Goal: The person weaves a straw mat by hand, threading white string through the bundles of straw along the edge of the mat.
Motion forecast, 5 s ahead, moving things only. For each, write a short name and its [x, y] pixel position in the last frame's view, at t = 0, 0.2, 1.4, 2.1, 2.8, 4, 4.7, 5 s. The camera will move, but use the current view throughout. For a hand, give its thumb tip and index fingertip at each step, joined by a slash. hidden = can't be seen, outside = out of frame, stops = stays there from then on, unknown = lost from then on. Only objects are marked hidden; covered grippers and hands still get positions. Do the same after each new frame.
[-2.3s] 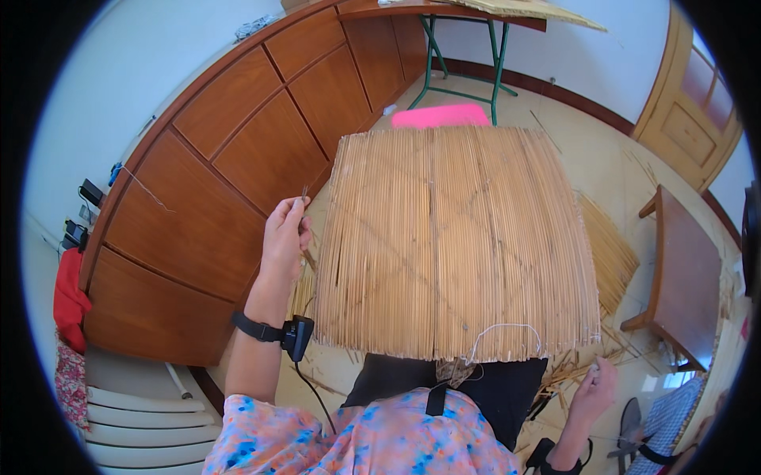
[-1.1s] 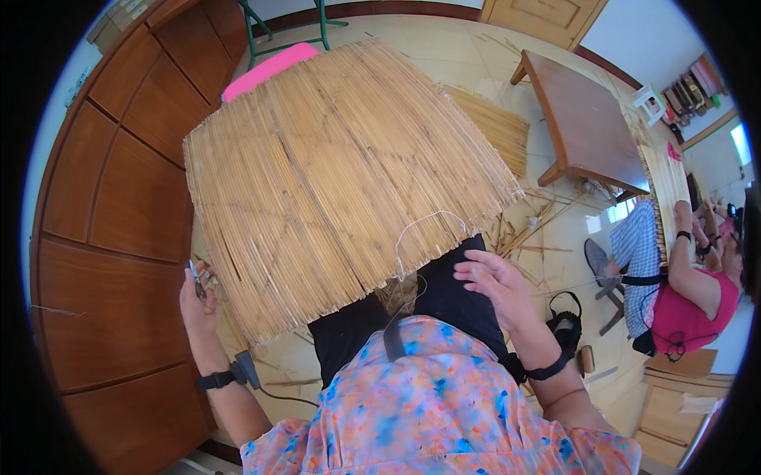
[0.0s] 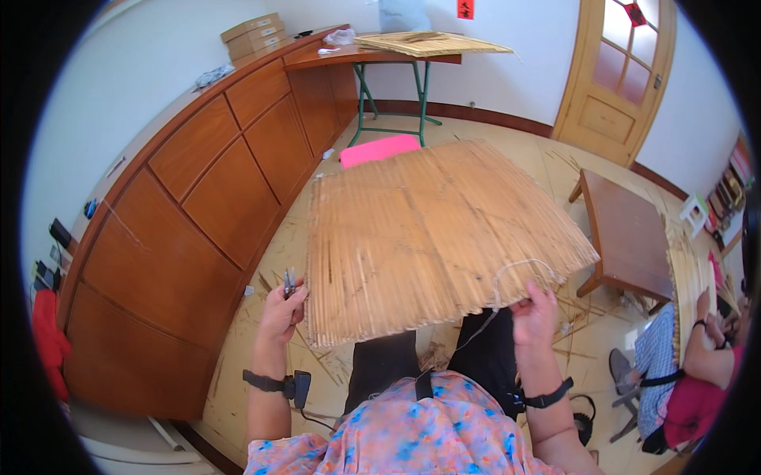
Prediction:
large woven straw mat: [434, 237] [473, 232] [559, 256] [599, 246] [557, 228] [497, 250] [486, 253] [494, 249]
small metal thread snips: [289, 284] [317, 275] [314, 369] [331, 375] stops
white string with needle: [499, 285] [499, 285] [499, 285] [499, 285] [499, 285] [499, 285] [474, 311] [444, 278]
left hand: [307, 288]/[306, 279] [335, 275]/[338, 267] [318, 380]/[319, 381] [320, 370]/[315, 364] [380, 363]/[402, 323] [429, 360]/[457, 332] [451, 356]/[452, 368] [374, 298]/[383, 319]
right hand: [533, 283]/[537, 272] [590, 287]/[589, 274] [637, 311]/[649, 297] [690, 316]/[695, 302] [625, 250]/[626, 245] [539, 220]/[538, 218] [531, 219]/[532, 219] [535, 211]/[535, 211]

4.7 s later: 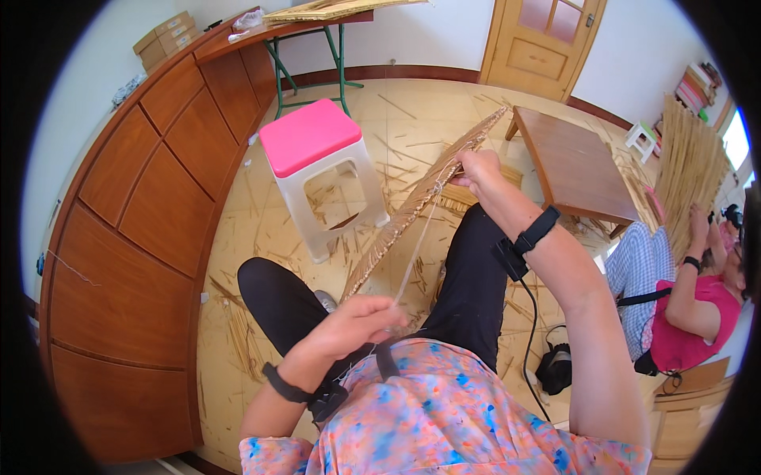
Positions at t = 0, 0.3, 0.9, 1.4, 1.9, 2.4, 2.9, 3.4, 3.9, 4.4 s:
large woven straw mat: [419, 202] [424, 197] [433, 211] stops
white string with needle: [413, 261] [364, 234] [313, 264] [335, 262] [344, 254] [354, 247] [360, 241] [337, 251] [362, 242] [325, 240]
left hand: [397, 312]/[402, 324] [293, 268]/[308, 287] [226, 320]/[236, 313] [253, 313]/[243, 300] [227, 310]/[222, 298] [252, 282]/[253, 282] [266, 284]/[264, 282] [233, 255]/[238, 259] [267, 287]/[265, 286] [228, 255]/[235, 256]
right hand: [456, 157]/[457, 158] [457, 149]/[458, 149] [474, 134]/[474, 137] [472, 134]/[471, 137] [478, 133]/[477, 134] [479, 137]/[477, 138] [480, 142]/[477, 143] stops

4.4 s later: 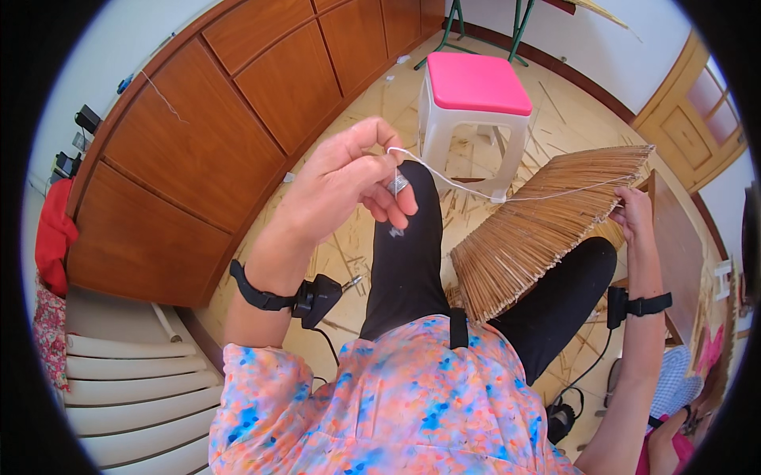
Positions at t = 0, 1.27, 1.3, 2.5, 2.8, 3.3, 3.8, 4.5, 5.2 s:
large woven straw mat: [545, 222] [540, 227] [540, 226] [549, 221] [568, 212] [621, 195] [506, 128] [593, 147] [591, 215]
white string with needle: [493, 198] [474, 207] [473, 206] [480, 228] [493, 220] [574, 187] [523, 176] [571, 161] [520, 243]
left hand: [386, 159]/[392, 164] [403, 274]/[400, 271] [402, 272]/[399, 270] [357, 191]/[362, 190] [354, 189]/[359, 189] [320, 168]/[323, 164] [197, 239]/[199, 226] [283, 158]/[289, 153] [335, 110]/[344, 101]
right hand: [616, 188]/[613, 187] [620, 188]/[616, 188] [620, 188]/[616, 188] [625, 178]/[623, 175] [664, 192]/[661, 189] [732, 246]/[730, 238] [571, 176]/[572, 168] [629, 217]/[635, 201] [658, 217]/[657, 209]

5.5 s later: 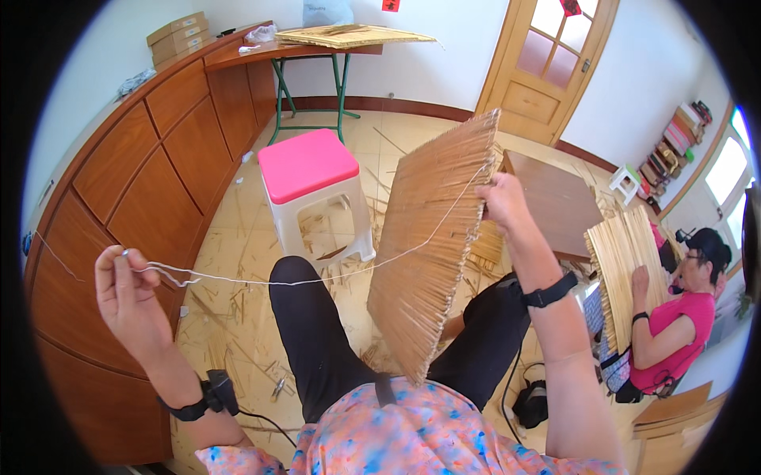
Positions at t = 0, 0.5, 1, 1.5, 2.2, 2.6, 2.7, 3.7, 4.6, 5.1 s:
large woven straw mat: [430, 237] [423, 221] [412, 215] [408, 233] [382, 203] [358, 208] [355, 211] [367, 205] [369, 201] [377, 209]
white string with needle: [345, 275] [303, 250] [312, 266] [321, 297] [288, 265] [335, 250] [324, 256] [320, 240] [328, 259] [326, 254]
left hand: [119, 260]/[120, 245] [80, 307]/[79, 295] [106, 336]/[101, 323] [129, 279]/[129, 274] [379, 245]/[381, 244] [326, 251]/[328, 254] [315, 252]/[317, 251] [304, 230]/[305, 229] [316, 232]/[319, 233] [329, 202]/[331, 205]
right hand: [477, 189]/[472, 183] [463, 189]/[460, 186] [458, 221]/[461, 214] [450, 228]/[449, 218] [409, 242]/[413, 224] [349, 247]/[355, 227] [343, 253]/[348, 231] [339, 245]/[337, 221] [343, 234]/[354, 205] [390, 220]/[389, 195]

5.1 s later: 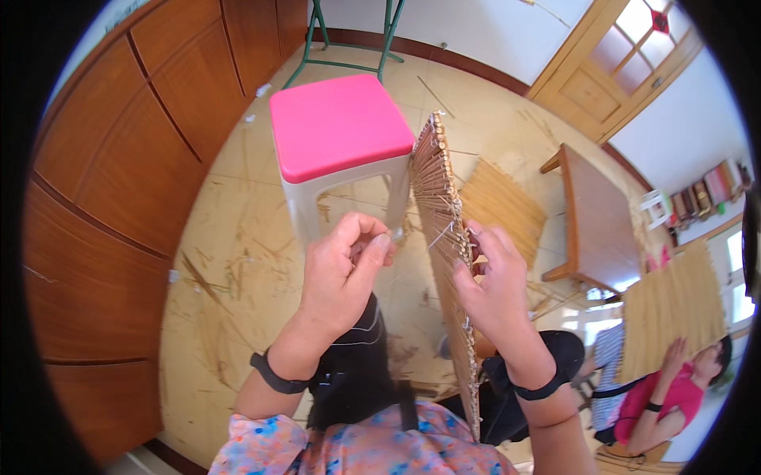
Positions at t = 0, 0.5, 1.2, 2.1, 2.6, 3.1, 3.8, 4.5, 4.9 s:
large woven straw mat: [446, 243] [466, 240] [470, 238] [471, 237] [474, 234] [478, 240] stops
white string with needle: [371, 323] [482, 261] [362, 327] [390, 324] [336, 332] [520, 267] stops
left hand: [383, 237]/[384, 237] [453, 274]/[460, 260] [512, 276]/[508, 265] [526, 283]/[518, 274] [509, 263]/[511, 252] [487, 289]/[501, 270] stops
right hand: [462, 266]/[467, 227] [517, 293]/[521, 260] [535, 307]/[543, 264] [539, 284]/[547, 283] [541, 287]/[549, 285] [546, 280]/[552, 271] stops

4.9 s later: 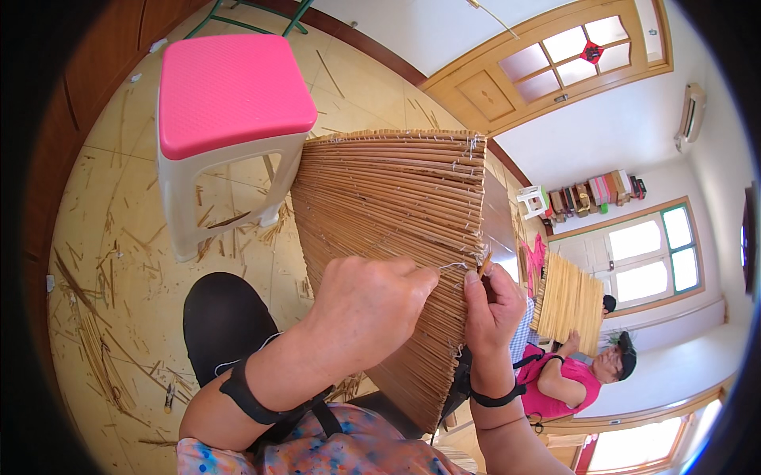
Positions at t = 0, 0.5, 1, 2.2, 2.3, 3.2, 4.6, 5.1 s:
large woven straw mat: [390, 232] [376, 228] [353, 243] [362, 252] [363, 251] [365, 248] [357, 246] [356, 247]
white string with needle: [452, 266] [410, 274] [269, 351] [261, 358] [257, 361] [280, 358] [275, 357] [281, 358]
left hand: [413, 294]/[426, 274] [364, 299]/[381, 286] [261, 298]/[276, 289] [236, 287]/[244, 293] [229, 291]/[237, 294] [268, 295]/[281, 281] [259, 296]/[265, 289] [259, 296]/[265, 298]
right hand: [465, 276]/[472, 267] [426, 285]/[435, 267] [353, 331]/[356, 298] [333, 350]/[344, 301] [335, 352]/[344, 301] [336, 362]/[347, 296] [331, 363]/[344, 294] [329, 364]/[338, 298]

